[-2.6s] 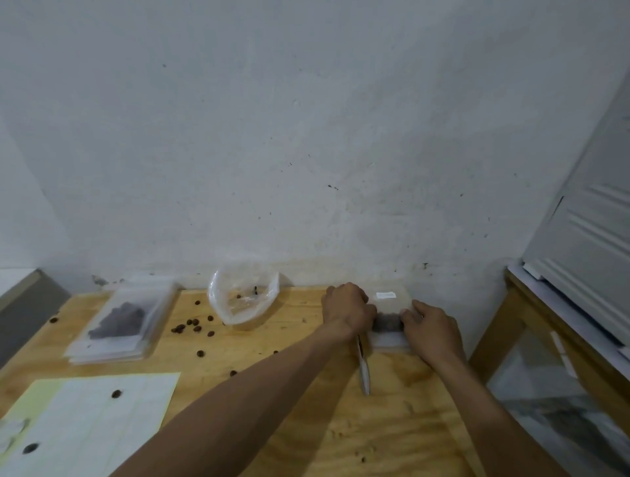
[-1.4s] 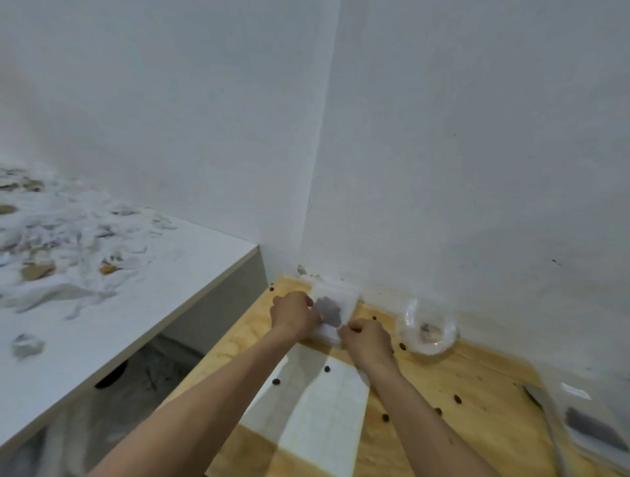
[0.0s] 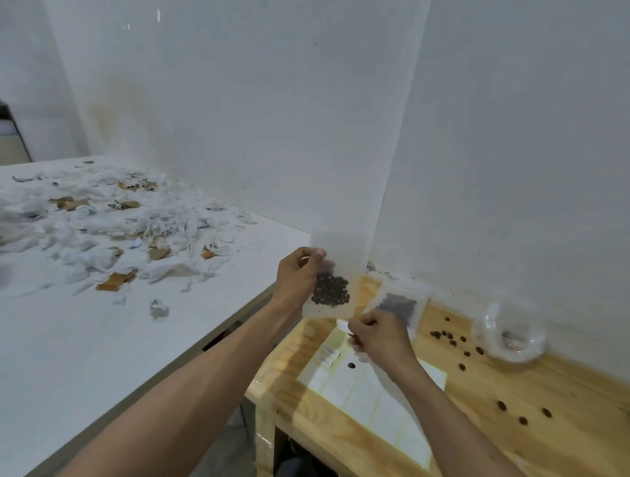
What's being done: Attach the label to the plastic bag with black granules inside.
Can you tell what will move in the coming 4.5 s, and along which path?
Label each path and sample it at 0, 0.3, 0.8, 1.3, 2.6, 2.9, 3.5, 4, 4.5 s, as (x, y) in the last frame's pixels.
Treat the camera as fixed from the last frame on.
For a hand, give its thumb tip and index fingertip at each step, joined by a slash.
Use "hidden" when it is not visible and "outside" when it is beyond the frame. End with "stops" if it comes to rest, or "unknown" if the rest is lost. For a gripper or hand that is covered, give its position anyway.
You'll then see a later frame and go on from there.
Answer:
plastic bag of black granules: (331, 281) (362, 305) (403, 315) (417, 320) outside outside outside outside outside
small white label: (344, 326) (379, 280) (416, 283) (427, 285) outside outside outside outside outside
left hand: (323, 251)/(324, 257) (358, 262)/(360, 270) (412, 275)/(405, 280) (417, 283)/(416, 284) outside outside outside (619, 335)/(602, 327) (388, 305)/(366, 302)
right hand: (353, 326)/(360, 337) (385, 283)/(386, 279) (417, 279)/(420, 277) (431, 282)/(431, 285) outside outside outside outside (420, 326)/(429, 342)

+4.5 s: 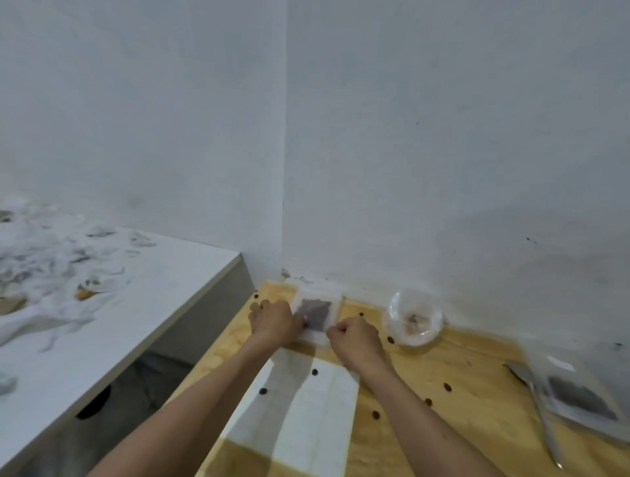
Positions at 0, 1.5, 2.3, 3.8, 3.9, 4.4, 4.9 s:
plastic bag of black granules: (314, 313) (230, 307) (318, 314) (573, 367) (588, 373) (573, 383) (564, 381)
small white label: hidden (239, 362) (327, 274) (563, 326) (581, 334) (565, 354) (556, 355)
left hand: (300, 315)/(280, 314) (214, 279)/(219, 285) (318, 272)/(321, 278) (558, 371)/(537, 338) (586, 384)/(569, 357) (569, 384)/(556, 369) (527, 336)/(507, 322)
right hand: (332, 331)/(340, 346) (242, 357)/(253, 370) (331, 271)/(332, 272) (595, 355)/(604, 353) (610, 370)/(620, 365) (597, 379)/(605, 380) (592, 353)/(597, 346)

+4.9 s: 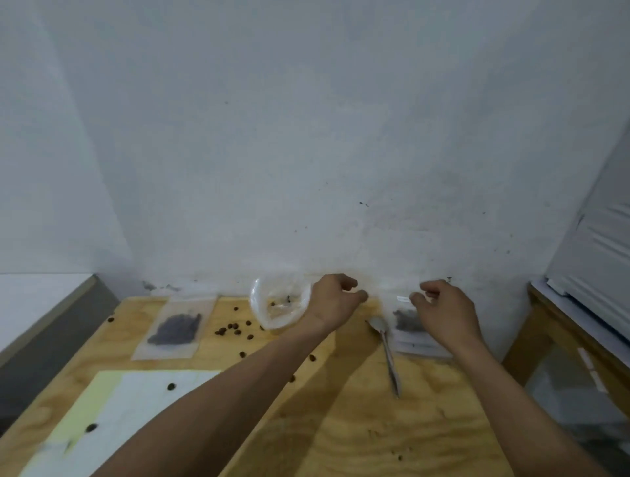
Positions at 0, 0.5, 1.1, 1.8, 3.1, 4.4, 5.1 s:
plastic bag of black granules: (176, 329) (176, 329) (156, 324) (17, 352) (102, 350) (243, 316) (418, 315)
small white label: hidden hidden (77, 445) (81, 430) (136, 292) (252, 271) (413, 289)
left hand: (365, 291)/(354, 282) (170, 304)/(157, 300) (133, 308)/(135, 313) outside/(12, 319) (101, 290)/(117, 295) (224, 282)/(235, 298) (413, 320)/(393, 313)
right hand: (413, 292)/(421, 284) (197, 306)/(195, 301) (184, 325)/(189, 310) (50, 441)/(87, 440) (125, 292)/(126, 291) (269, 291)/(267, 294) (425, 302)/(439, 291)

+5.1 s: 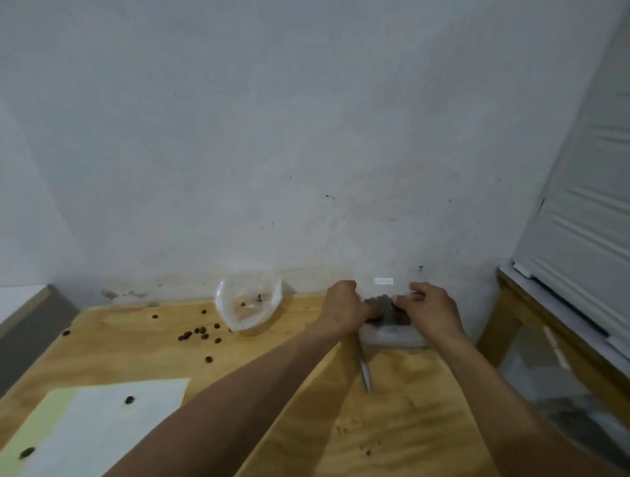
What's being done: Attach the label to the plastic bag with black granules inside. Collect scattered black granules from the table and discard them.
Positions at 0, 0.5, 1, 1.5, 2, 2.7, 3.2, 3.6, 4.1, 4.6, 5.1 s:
plastic bag of black granules: (387, 308) (388, 312) (403, 311) stops
black granule: (66, 332) (66, 332) (66, 332) (66, 332) (66, 332) (108, 328) hidden hidden hidden hidden hidden
left hand: (384, 313)/(362, 307) (380, 302)/(351, 291) (206, 271)/(205, 274) (79, 373)/(65, 355) (78, 372)/(63, 349) (75, 371)/(61, 351) (76, 372)/(59, 353) (76, 372)/(62, 354) (100, 359)/(84, 343) (131, 349)/(110, 329) (130, 349)/(110, 329)
right hand: (395, 294)/(410, 282) (401, 296)/(415, 290) (307, 271)/(321, 259) (109, 337)/(116, 324) (57, 335)/(54, 328) (102, 316)/(87, 327) outside/(31, 451) (9, 456)/(24, 458) (166, 325)/(159, 340) (138, 317)/(151, 311) (157, 308)/(156, 310)

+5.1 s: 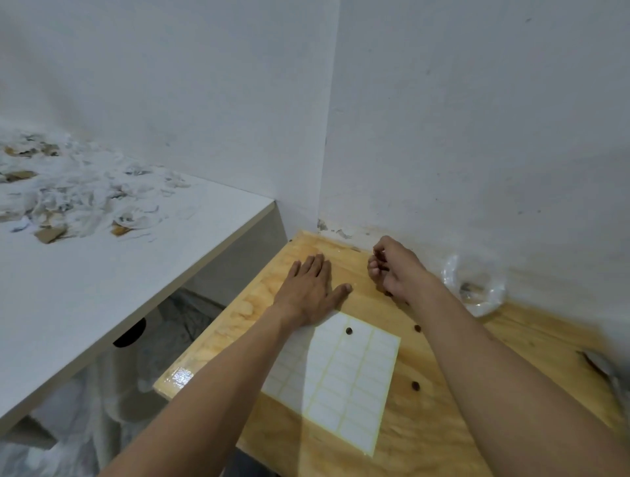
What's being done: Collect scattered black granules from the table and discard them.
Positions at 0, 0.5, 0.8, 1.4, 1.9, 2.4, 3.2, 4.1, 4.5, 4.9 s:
crumpled clear plastic bag: (472, 285) (472, 285) (472, 285) (472, 285) (472, 285) (472, 285) (503, 301) stops
handful of black granules: (402, 295) (402, 295) (402, 295) (402, 295) (415, 288) (430, 279) (417, 298) (434, 326) (451, 315) (421, 293)
left hand: (347, 284)/(325, 256) (349, 284)/(326, 257) (347, 284)/(326, 257) (347, 282)/(327, 255) (347, 282)/(326, 255) (349, 282)/(328, 256) (351, 284)/(330, 261) (352, 340)/(352, 335) (363, 295)/(369, 296) (396, 291)/(377, 280)
right hand: (376, 255)/(376, 257) (407, 276)/(414, 285) (408, 275)/(402, 281) (407, 255)/(401, 253) (385, 285)/(390, 287) (420, 262)/(421, 270) (415, 291)/(419, 311) (418, 329)/(422, 335) (449, 295)/(437, 300) (412, 290)/(413, 288)

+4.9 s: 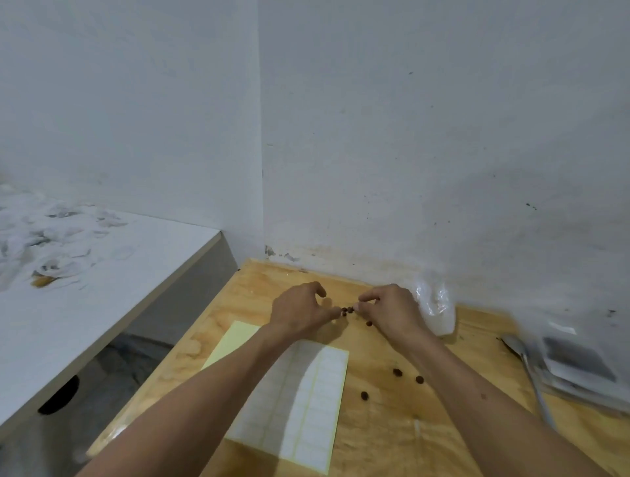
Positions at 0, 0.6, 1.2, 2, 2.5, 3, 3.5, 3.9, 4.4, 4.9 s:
crumpled clear plastic bag: (434, 305) (434, 305) (478, 308) (467, 317) stops
handful of black granules: (362, 306) hidden hidden (408, 299) hidden hidden hidden hidden hidden (418, 306)
left hand: (340, 307)/(323, 299) (325, 287)/(320, 298) (379, 321)/(363, 314) (335, 291)/(340, 292) (339, 294)/(332, 303) (343, 286)/(335, 284) (342, 308)/(338, 308) (305, 284)/(301, 285) (302, 291)/(310, 307) (378, 348)/(363, 335)
right hand: (354, 304)/(355, 302) (361, 298)/(365, 305) (413, 314)/(418, 328) (409, 290)/(407, 292) (403, 281)/(415, 298) (385, 292)/(388, 305) (369, 288)/(366, 300) (346, 308)/(346, 313) (322, 301)/(324, 302) (407, 291)/(406, 300)

